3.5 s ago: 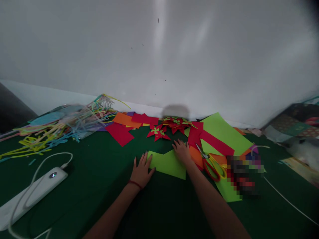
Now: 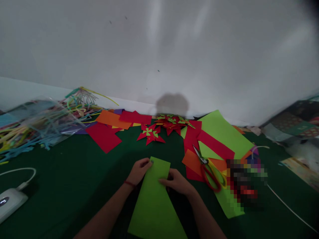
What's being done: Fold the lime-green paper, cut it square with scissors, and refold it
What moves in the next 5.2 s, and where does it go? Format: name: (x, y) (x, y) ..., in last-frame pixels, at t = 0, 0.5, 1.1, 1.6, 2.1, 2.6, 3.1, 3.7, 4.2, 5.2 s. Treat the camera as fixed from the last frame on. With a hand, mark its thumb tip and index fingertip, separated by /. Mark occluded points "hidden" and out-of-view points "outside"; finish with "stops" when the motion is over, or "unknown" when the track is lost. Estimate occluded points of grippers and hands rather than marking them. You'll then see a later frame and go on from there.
lime-green paper sheet: (156, 203) (156, 205) (159, 178) (159, 171) (172, 181) (171, 172) (166, 168) (176, 172) (175, 172) (176, 169)
left hand: (153, 162)/(152, 167) (149, 157)/(149, 163) (151, 167)/(146, 170) (144, 158)/(144, 162) (145, 166)/(150, 161) (175, 218)/(172, 185) (143, 185)/(156, 171) (151, 189)/(162, 182) (154, 192)/(159, 189) (152, 180)/(154, 176)
right hand: (160, 182)/(158, 179) (159, 184)/(156, 182) (170, 163)/(170, 166) (176, 161)/(175, 162) (188, 190)/(183, 185) (181, 192)/(175, 189) (177, 183)/(176, 169) (183, 190)/(182, 177) (184, 195)/(173, 185) (169, 181)/(171, 183)

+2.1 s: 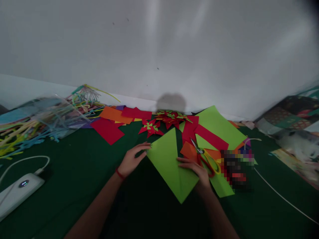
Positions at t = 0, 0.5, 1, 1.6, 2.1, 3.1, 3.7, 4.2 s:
lime-green paper sheet: (171, 164) (170, 159) (165, 155) (175, 159) (174, 160) (174, 157) (170, 159) (174, 185)
left hand: (147, 152)/(151, 149) (174, 197)/(171, 171) (146, 169)/(157, 157) (152, 174)/(162, 168) (155, 176)/(159, 174) (153, 167)/(155, 163) (150, 167)/(150, 169) (149, 164)/(145, 166)
right hand: (185, 171)/(180, 167) (179, 175)/(173, 173) (175, 167)/(174, 156) (181, 174)/(180, 163) (182, 178)/(172, 171) (168, 168)/(170, 169) (190, 165)/(185, 163) (184, 160)/(181, 161)

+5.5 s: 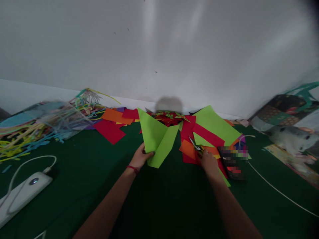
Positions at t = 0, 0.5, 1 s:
lime-green paper sheet: (158, 137) (161, 131) (171, 125)
red and yellow handled scissors: hidden (204, 140) (193, 136)
left hand: (155, 153)/(152, 142) (159, 143)/(155, 135) (169, 136)/(166, 130)

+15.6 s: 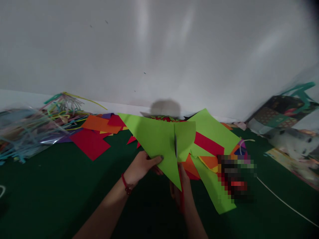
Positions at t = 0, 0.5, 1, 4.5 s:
left hand: (165, 158)/(164, 161) (165, 158)/(165, 162) (159, 150)/(163, 146) (165, 154)/(165, 156)

